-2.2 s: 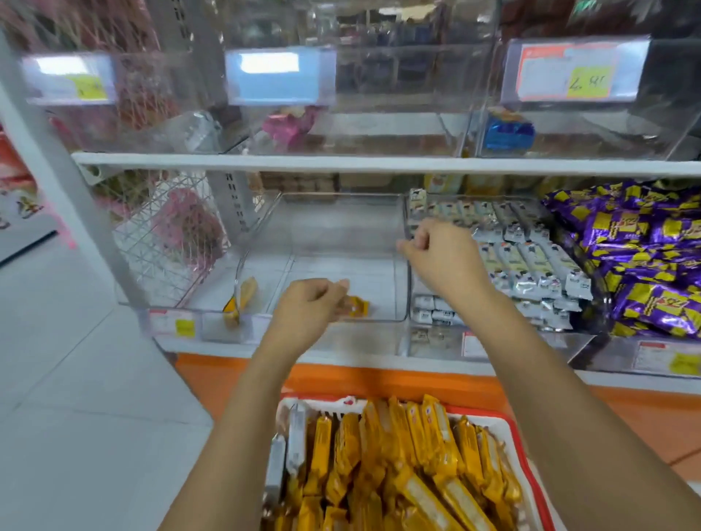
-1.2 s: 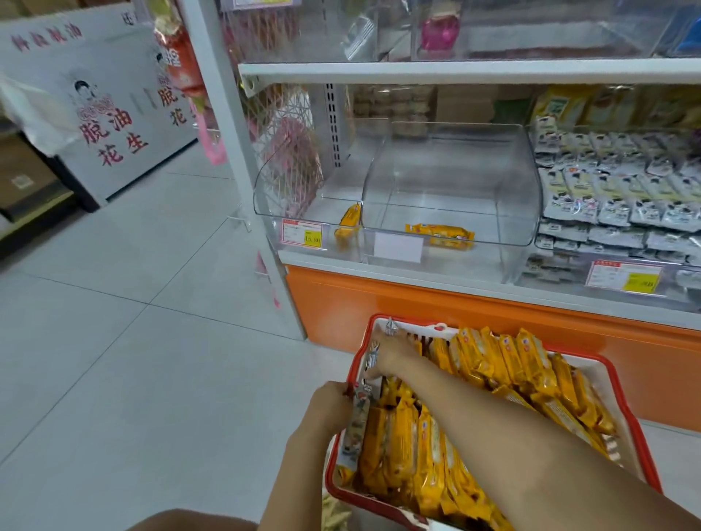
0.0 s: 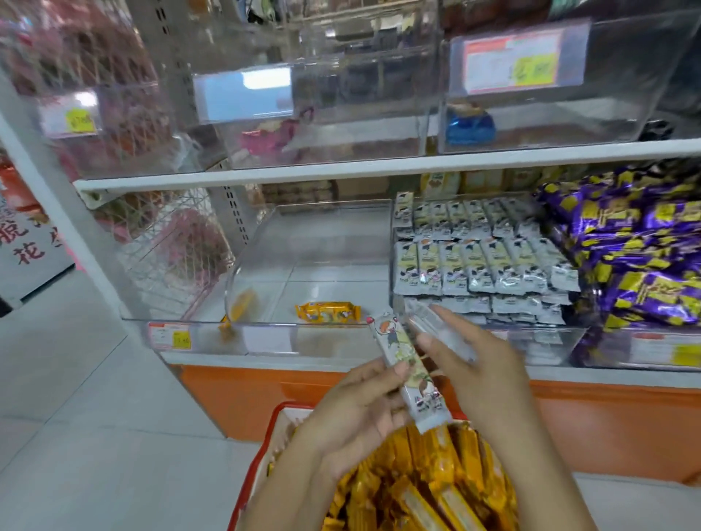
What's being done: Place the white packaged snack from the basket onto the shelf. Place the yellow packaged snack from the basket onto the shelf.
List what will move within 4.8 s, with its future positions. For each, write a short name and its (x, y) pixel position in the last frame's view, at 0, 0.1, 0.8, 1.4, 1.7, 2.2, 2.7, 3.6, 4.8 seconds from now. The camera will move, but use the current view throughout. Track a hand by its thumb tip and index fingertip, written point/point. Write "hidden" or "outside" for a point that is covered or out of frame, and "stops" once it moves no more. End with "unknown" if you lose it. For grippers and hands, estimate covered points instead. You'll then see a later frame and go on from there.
pair of white snack packets: (418, 359) (431, 349) (536, 260) (429, 206) (426, 203) (433, 208) stops
white snack packet: outside outside outside outside outside outside outside outside (371, 320)
yellow snack packet: hidden hidden hidden hidden hidden hidden hidden outside (351, 303)
left hand: (413, 376)/(427, 366) (437, 363)/(445, 351) (501, 266)/(502, 266) (396, 227)/(399, 211) (396, 233)/(405, 215) (370, 256)/(371, 273) (212, 526)/(213, 521) outside (355, 304)/(391, 307)
right hand: (423, 335)/(424, 300) (444, 333)/(433, 290) (511, 300)/(548, 266) (416, 215)/(443, 207) (412, 214)/(445, 192) (422, 222)/(434, 229) (281, 515)/(299, 454) outside (371, 312)/(395, 325)

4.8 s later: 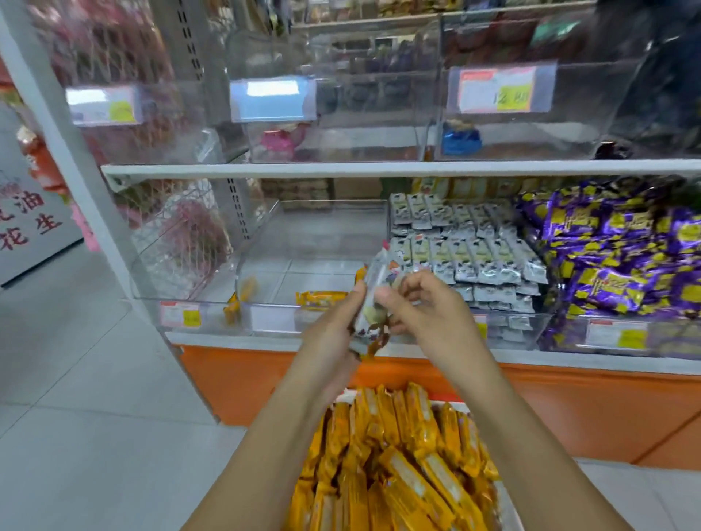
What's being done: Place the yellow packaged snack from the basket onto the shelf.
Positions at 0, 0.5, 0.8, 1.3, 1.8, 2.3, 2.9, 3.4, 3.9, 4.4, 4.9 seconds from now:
white snack packet: (375, 296) (466, 217) (459, 205) (447, 205) hidden hidden hidden hidden hidden hidden hidden
yellow snack packet: (361, 278) (369, 218) (375, 199) (353, 228) (288, 258) (297, 252) (282, 267) stops
yellow snack packet: (323, 299) (323, 299) (323, 299) (323, 299) (323, 299) (323, 299) (327, 302) (333, 286) (302, 273) stops
left hand: (362, 282)/(391, 287) (377, 235)/(394, 227) (386, 206)/(385, 217) (355, 235)/(364, 221) (300, 252)/(296, 259) (273, 223)/(281, 214) (259, 242)/(271, 237) (257, 242)/(272, 235) (258, 242)/(270, 235) (232, 256)/(243, 262) (239, 471)/(249, 474)
right hand: (377, 287)/(396, 300) (470, 208)/(470, 219) (453, 194)/(462, 203) (450, 204)/(455, 211) (309, 254)/(314, 237) (301, 253)/(304, 251) (309, 303)/(318, 292) (337, 282)/(331, 287) (289, 293)/(302, 282) (285, 263)/(297, 266) (286, 430)/(316, 407)

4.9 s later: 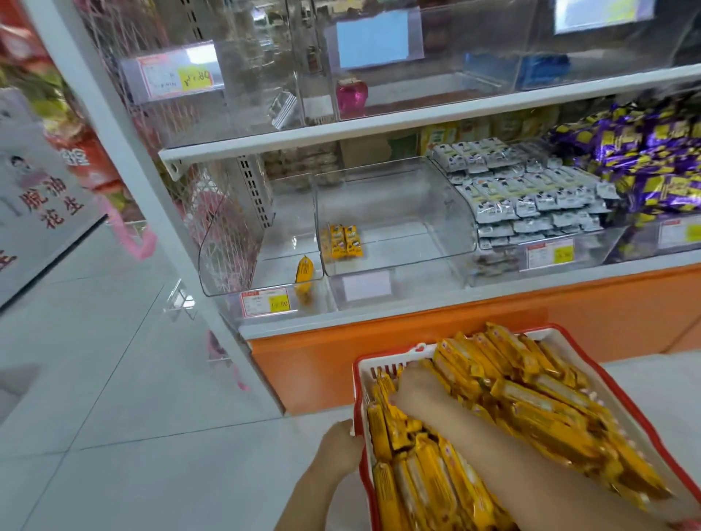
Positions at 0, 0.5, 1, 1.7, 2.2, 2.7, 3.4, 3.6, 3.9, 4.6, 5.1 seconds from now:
pair of yellow snack packets: hidden (394, 399) (404, 332) (431, 244) (366, 234) (365, 231) (373, 235) stops
pair of yellow snack packets: hidden hidden hidden hidden hidden hidden (451, 359) (454, 362) (447, 355) (433, 338) (436, 328)
left hand: (367, 439)/(370, 441) (356, 435)/(363, 437) (413, 340)/(409, 348) (425, 251)/(426, 254) (330, 243)/(341, 225) (326, 253)/(332, 228) (370, 389)/(367, 408) (371, 417)/(372, 420) (370, 415)/(370, 417) (429, 331)/(428, 341) (420, 324)/(425, 325)
right hand: (394, 391)/(409, 365) (378, 405)/(409, 393) (414, 347)/(415, 305) (424, 277)/(437, 232) (372, 239)/(381, 225) (355, 256)/(368, 230) (455, 391)/(446, 330) (461, 405)/(449, 338) (455, 376)/(452, 334) (447, 334)/(430, 335) (449, 317)/(442, 317)

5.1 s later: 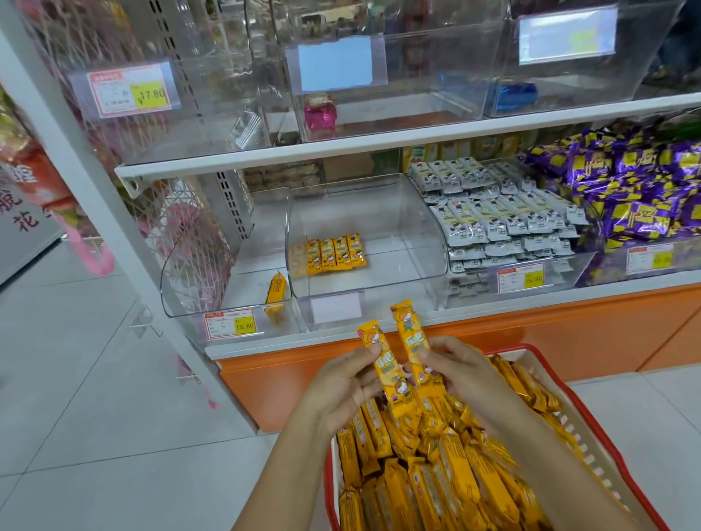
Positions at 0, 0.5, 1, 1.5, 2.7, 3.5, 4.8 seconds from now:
pair of yellow snack packets: (401, 357) (401, 329) (378, 234) (372, 247) stops
yellow snack packet: hidden hidden hidden hidden (410, 396) (392, 360) (405, 282)
yellow snack packet: hidden hidden hidden hidden (399, 404) (373, 371) (389, 293)
left hand: (385, 352)/(393, 351) (400, 330)/(401, 324) (288, 245)/(274, 233) (294, 256)/(294, 244) (338, 435)/(334, 443) (387, 370)/(383, 390) (396, 293)/(409, 288)
right hand: (413, 347)/(409, 344) (382, 366)/(398, 316) (370, 239)/(388, 209) (362, 245)/(389, 233) (407, 414)/(422, 394) (367, 395)/(386, 362) (409, 275)/(402, 266)

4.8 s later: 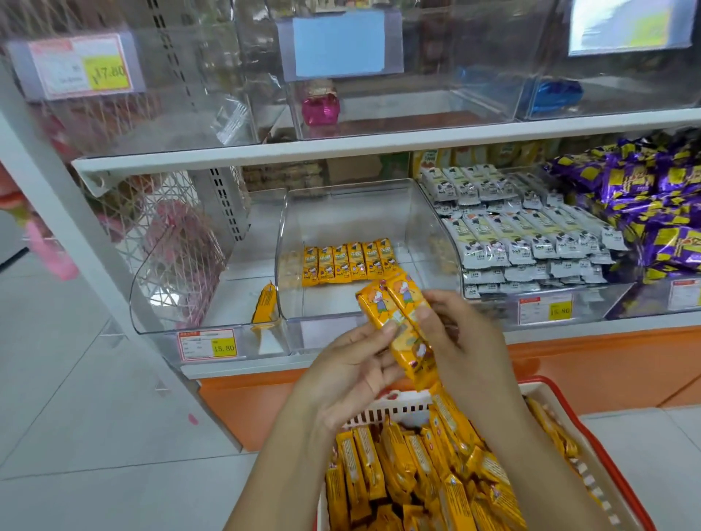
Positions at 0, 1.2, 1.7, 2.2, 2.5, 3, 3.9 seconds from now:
yellow snack packet: (412, 310) (389, 249) (404, 254) stops
yellow snack packet: (392, 327) (399, 264) (329, 303) (307, 300) stops
pair of yellow snack packets: hidden hidden hidden hidden (354, 472) (349, 456) (376, 413)
left hand: (401, 328)/(417, 319) (289, 274)/(294, 269) (274, 297)/(283, 275) (260, 322)/(277, 325) (301, 458)/(309, 475) (305, 490)/(309, 510) (373, 413)/(376, 419)
right hand: (417, 306)/(409, 294) (387, 241)/(392, 255) (331, 310)/(340, 302) (310, 273)/(320, 288) (346, 425)/(354, 413) (364, 505)/(340, 426) (375, 435)/(376, 409)

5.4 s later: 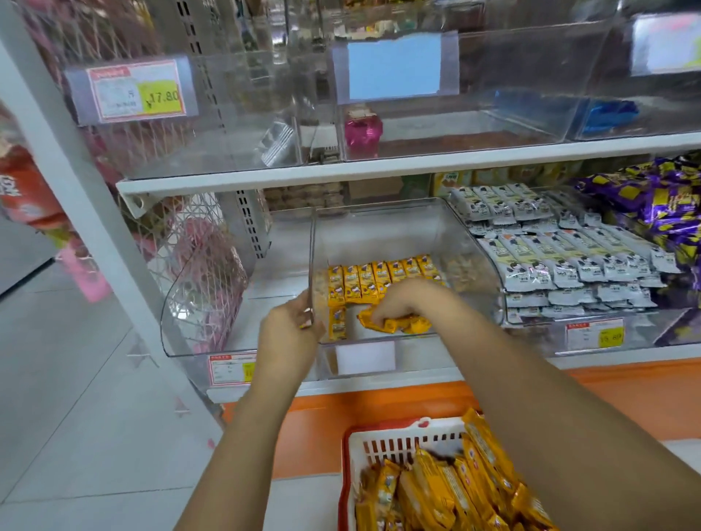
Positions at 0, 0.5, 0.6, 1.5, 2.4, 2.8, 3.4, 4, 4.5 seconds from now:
pair of yellow snack packets: (394, 322) (364, 322) stops
pair of yellow snack packets: hidden hidden hidden (402, 498) (469, 453) (493, 457) (474, 396) (425, 319) (400, 318)
left hand: (321, 319)/(323, 287) (322, 328)/(325, 293) (319, 327)/(320, 297) (355, 507)/(353, 494) (474, 458)/(462, 444) (491, 454)/(495, 445) (486, 386)/(473, 382) (325, 318)/(321, 317) (331, 329)/(327, 309)
right hand: (379, 323)/(394, 321) (356, 322)/(369, 322) (361, 312)/(372, 320) (426, 504)/(423, 443) (499, 453)/(469, 453) (521, 471)/(502, 417) (453, 452)/(468, 378) (410, 324)/(420, 315) (404, 305)/(406, 316)

